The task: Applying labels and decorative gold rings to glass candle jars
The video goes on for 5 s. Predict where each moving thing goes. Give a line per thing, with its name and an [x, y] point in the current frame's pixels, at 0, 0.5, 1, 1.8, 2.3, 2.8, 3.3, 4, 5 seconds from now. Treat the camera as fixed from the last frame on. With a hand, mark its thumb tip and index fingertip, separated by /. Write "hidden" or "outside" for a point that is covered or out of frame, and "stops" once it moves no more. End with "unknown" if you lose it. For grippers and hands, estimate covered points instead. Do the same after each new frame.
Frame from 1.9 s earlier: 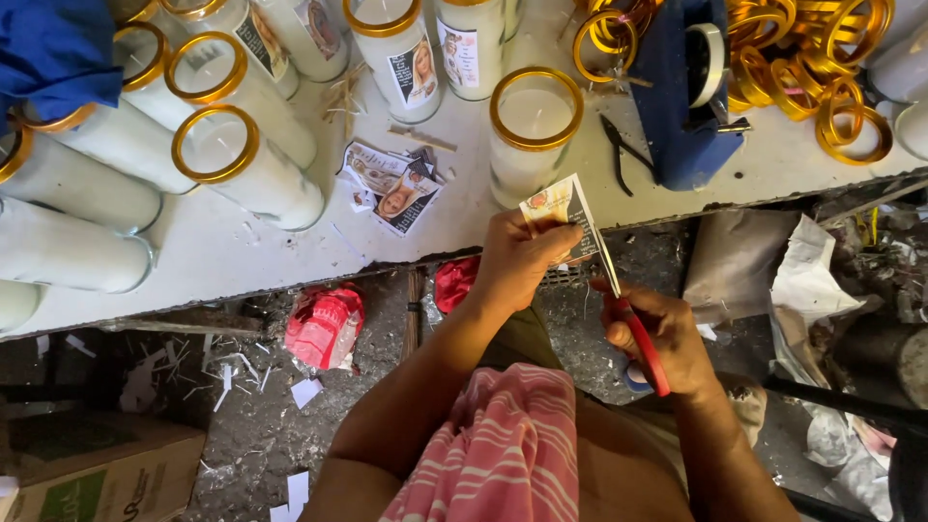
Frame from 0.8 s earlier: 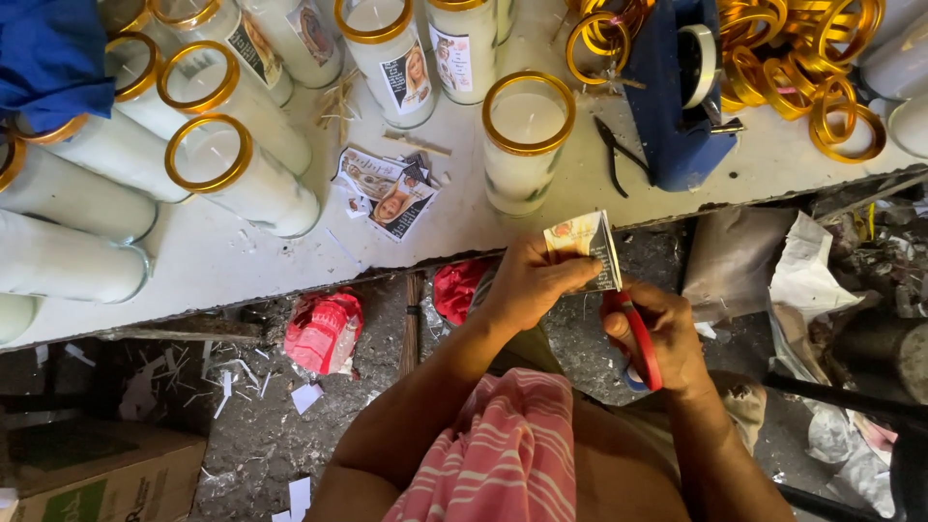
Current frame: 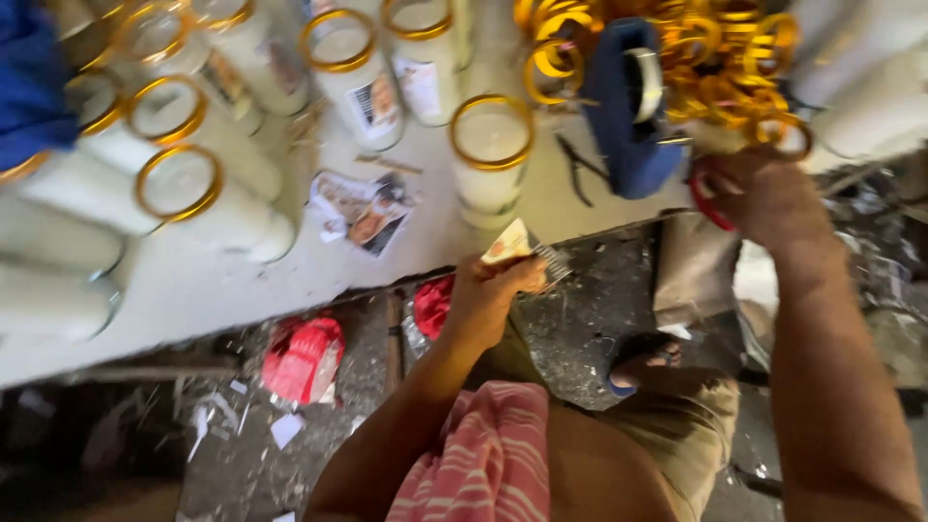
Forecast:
paper portrait label: [522, 252] [554, 261] [631, 275] [556, 304] [510, 309] [519, 311] [522, 311] [525, 311] [527, 317]
gold-rimmed glass candle jar: [490, 160] [490, 160] [516, 191] [518, 302] [507, 304] [521, 304] [526, 307] stops
left hand: [540, 262]/[529, 276] [535, 260]/[538, 245] [526, 252]/[477, 181] [510, 337]/[507, 284] [503, 315]/[499, 280] [520, 324]/[517, 292] [514, 323]/[512, 297] [516, 323]/[515, 295] [517, 337]/[524, 306]
right hand: [708, 187]/[710, 165] [576, 273]/[578, 262] [657, 284]/[657, 277] [575, 304]/[582, 283] [524, 308]/[529, 285] [526, 312]/[526, 295] [703, 112]/[705, 107] [673, 169]/[686, 145] [580, 299]/[586, 292]

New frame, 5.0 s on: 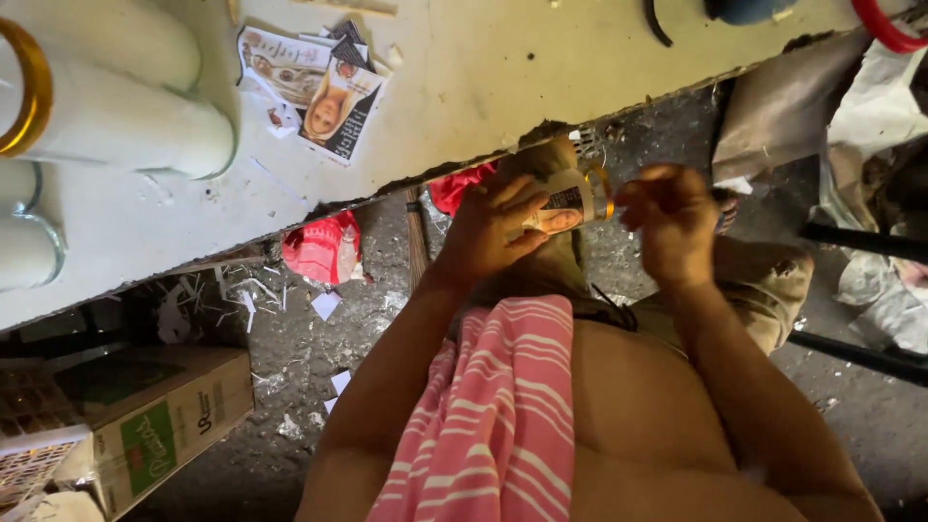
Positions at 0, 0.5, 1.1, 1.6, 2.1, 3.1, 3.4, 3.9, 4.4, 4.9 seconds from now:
paper portrait label: [558, 212] [566, 219] [560, 212] [546, 188] [547, 195] [529, 193] [541, 192] [541, 207] [531, 218] [550, 196]
gold-rimmed glass candle jar: [566, 202] [566, 199] [570, 199] [556, 180] [548, 178] [538, 186] [550, 187] [551, 194] stops
left hand: [544, 236]/[554, 198] [551, 239]/[564, 206] [552, 230]/[558, 194] [537, 214]/[536, 177] [541, 212]/[539, 177] [527, 211]/[519, 171] [535, 216]/[524, 175] [549, 214]/[551, 186] [536, 185]/[538, 182] [526, 175]/[528, 173]
right hand: [632, 189]/[642, 179] [582, 200]/[601, 210] [582, 224]/[601, 225] [573, 205]/[592, 217] [575, 225]/[568, 170] outside outside [708, 136]/[724, 87] [538, 214]/[544, 200] [537, 235]/[550, 230]

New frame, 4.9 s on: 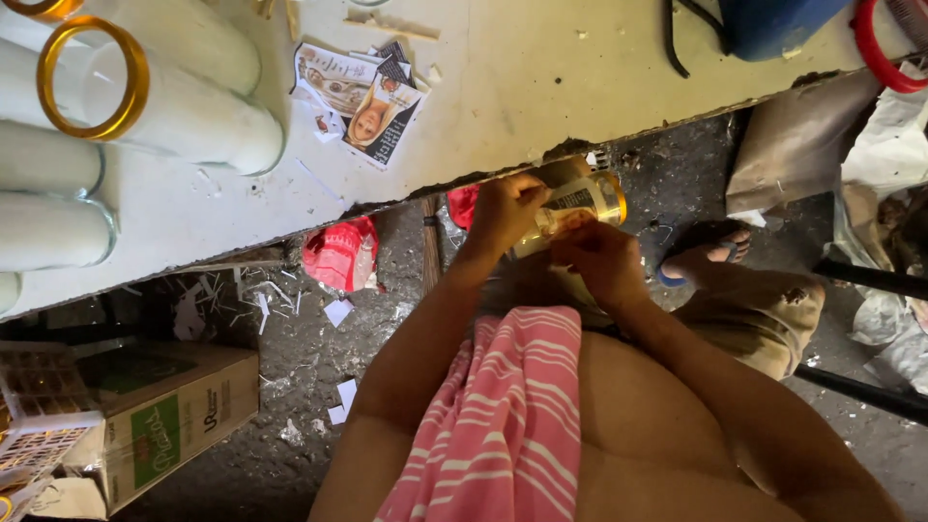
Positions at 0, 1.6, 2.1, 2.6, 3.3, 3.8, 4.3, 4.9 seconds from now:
paper portrait label: [567, 212] hidden hidden hidden outside stops
gold-rimmed glass candle jar: [573, 210] hidden hidden hidden outside stops
dark plastic stool: [882, 334] [882, 334] [882, 334] outside outside [878, 325] [807, 149] [766, 140]
right hand: [553, 247]/[566, 244] [741, 306]/[743, 275] outside outside outside/[891, 393] [904, 364]/[895, 338] [872, 198]/[880, 174] [858, 162]/[803, 166]

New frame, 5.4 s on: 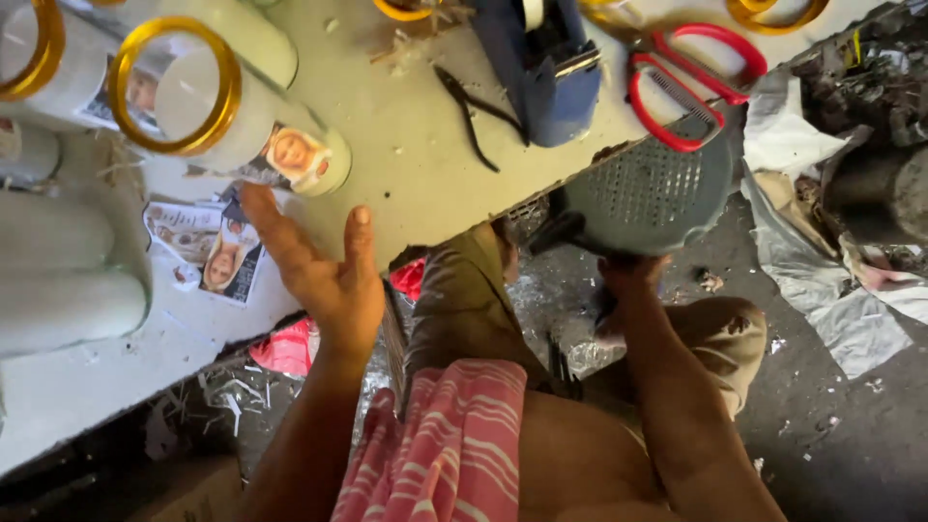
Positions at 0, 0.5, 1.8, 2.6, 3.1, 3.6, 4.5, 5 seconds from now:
paper portrait label: [287, 157] [287, 157] [287, 157] [287, 157] [287, 157] [287, 157] [206, 191] [240, 156]
gold-rimmed glass candle jar: [235, 119] [235, 119] [235, 119] [235, 119] [235, 119] [235, 119] [170, 146] [199, 111]
dark plastic stool: [645, 191] [579, 276] stops
left hand: [354, 217]/[249, 202] [335, 238]/[220, 217] [305, 278]/[202, 228] [339, 219]/[226, 203] [339, 214]/[220, 192] [323, 224]/[229, 192] [199, 191]/[21, 157] [226, 172]/[103, 149]
right hand: [611, 258]/[613, 236] [661, 267]/[646, 266] [619, 286]/[615, 299] [616, 297]/[626, 287] [596, 305]/[603, 293] [798, 49]/outside outside outside

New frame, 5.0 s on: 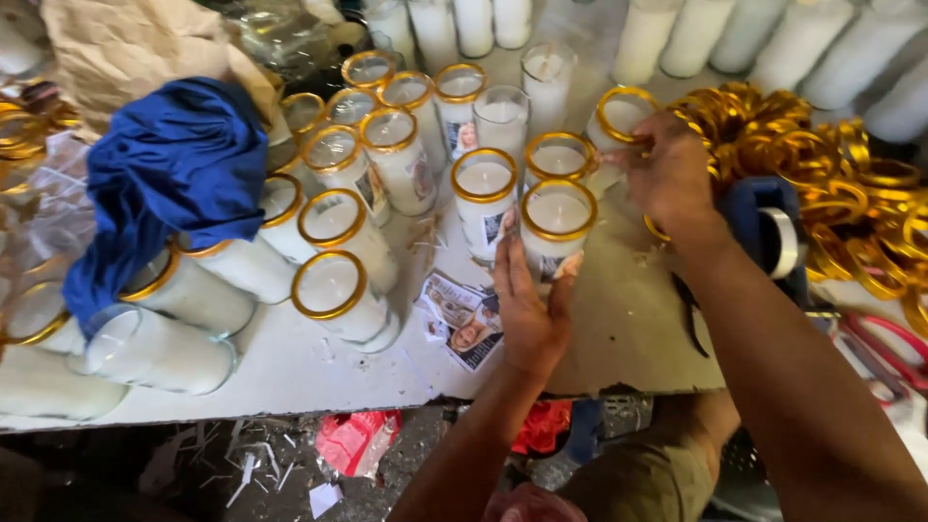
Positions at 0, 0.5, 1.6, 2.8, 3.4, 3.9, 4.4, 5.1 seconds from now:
red-handled scissors: [873, 355] [873, 355] [873, 355] [873, 355] [873, 355] [873, 355] [868, 338] [892, 360]
gold-rimmed glass candle jar: [618, 130] [663, 285] [617, 199] [628, 200] stops
plain glass candle jar: [856, 58] [856, 58] [856, 58] [856, 58] [856, 58] [840, 106] [813, 186] [640, 311]
left hand: [570, 273]/[518, 235] [600, 326]/[550, 270] [590, 310]/[538, 253] [801, 310]/[789, 230] outside outside [887, 189]/[897, 136] [658, 364]/[620, 270]
right hand: [614, 156]/[637, 138] [687, 325]/[695, 295] [611, 214]/[636, 184] outside outside outside [907, 332]/outside [901, 380]/[902, 343]

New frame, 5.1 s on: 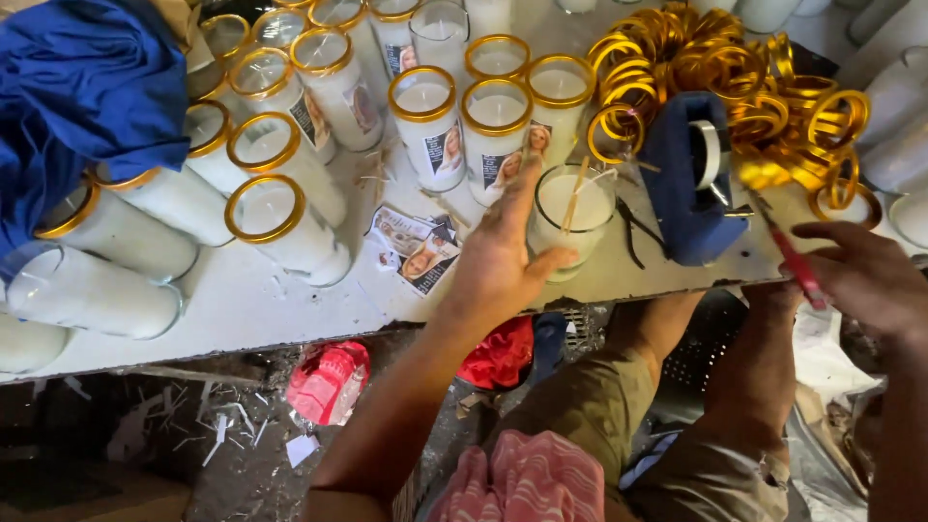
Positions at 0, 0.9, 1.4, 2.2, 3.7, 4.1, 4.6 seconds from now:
red-handled scissors: [786, 249] [719, 282] [684, 257] [716, 239] [759, 243] stops
plain glass candle jar: [568, 220] [590, 216] [593, 214] [591, 217] [557, 239] [546, 248] [538, 249]
gold ring: hidden hidden hidden hidden [889, 160] [603, 227] [559, 222]
wooden wick-holder stick: [576, 194] [599, 194] [605, 183] hidden hidden hidden hidden
left hand: [574, 256]/[536, 166] [592, 266]/[564, 193] [587, 269]/[554, 200] [580, 272]/[549, 203] [543, 282]/[510, 227] [538, 290]/[499, 233] [533, 287]/[494, 227]
right hand: [787, 260]/[793, 232] [698, 305]/[686, 245] [687, 278]/[675, 224] [712, 259]/[719, 209] [837, 207]/[846, 172] [625, 290]/[573, 259] [609, 227]/[592, 227]

